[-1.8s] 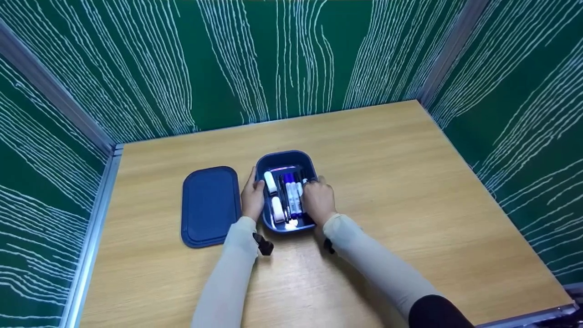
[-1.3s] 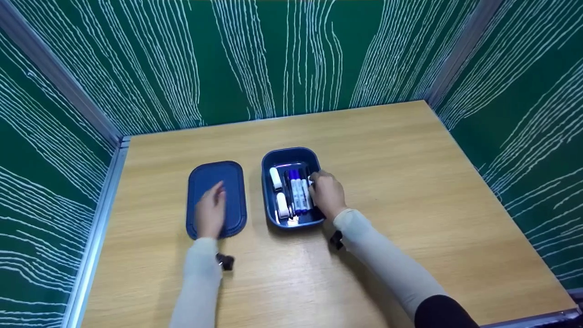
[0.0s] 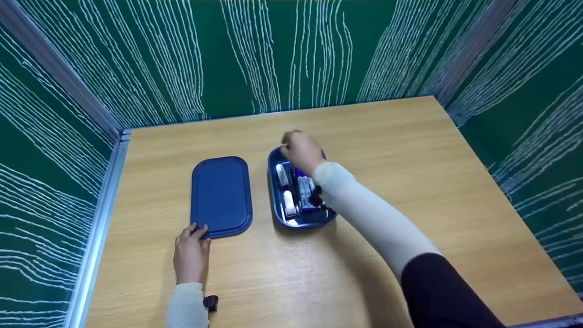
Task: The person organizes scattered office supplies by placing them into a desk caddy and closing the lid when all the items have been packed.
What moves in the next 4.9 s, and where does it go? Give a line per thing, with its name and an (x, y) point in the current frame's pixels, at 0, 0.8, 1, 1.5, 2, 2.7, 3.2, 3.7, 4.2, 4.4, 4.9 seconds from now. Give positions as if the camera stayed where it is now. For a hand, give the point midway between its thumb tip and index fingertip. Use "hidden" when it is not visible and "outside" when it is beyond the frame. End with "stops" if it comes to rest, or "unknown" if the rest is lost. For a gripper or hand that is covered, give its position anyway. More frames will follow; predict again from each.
blue plastic lid: (221, 197) (221, 197) (221, 196) (217, 189) (211, 179) (217, 181) (237, 192) (237, 195) (231, 194) (228, 191) (224, 181)
left hand: (220, 229) (221, 228) (220, 227) (215, 220) (211, 216) (254, 207) (274, 220) (273, 226) (253, 230) (244, 226) (232, 218)
right hand: (293, 145) (252, 157) (252, 157) (254, 151) (249, 143) (253, 144) (243, 148) (244, 154) (245, 150) (243, 143) (239, 146)

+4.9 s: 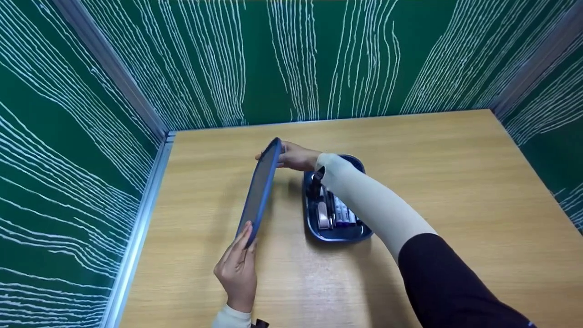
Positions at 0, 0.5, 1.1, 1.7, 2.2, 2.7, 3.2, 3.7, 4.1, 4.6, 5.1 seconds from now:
blue plastic lid: (260, 190) (254, 189) (248, 188) (278, 195) (299, 195) (323, 195) (339, 195) stops
left hand: (265, 230) (257, 226) (240, 226) (270, 232) (291, 232) (314, 230) (331, 227) stops
right hand: (275, 155) (278, 149) (281, 144) (299, 147) (321, 148) (342, 147) (359, 149) (362, 152) stops

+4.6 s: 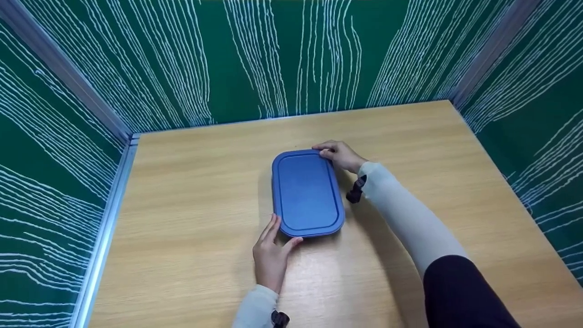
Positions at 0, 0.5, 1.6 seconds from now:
left hand: (302, 225) (303, 226) (293, 155)
right hand: (329, 148) (329, 148) (346, 187)

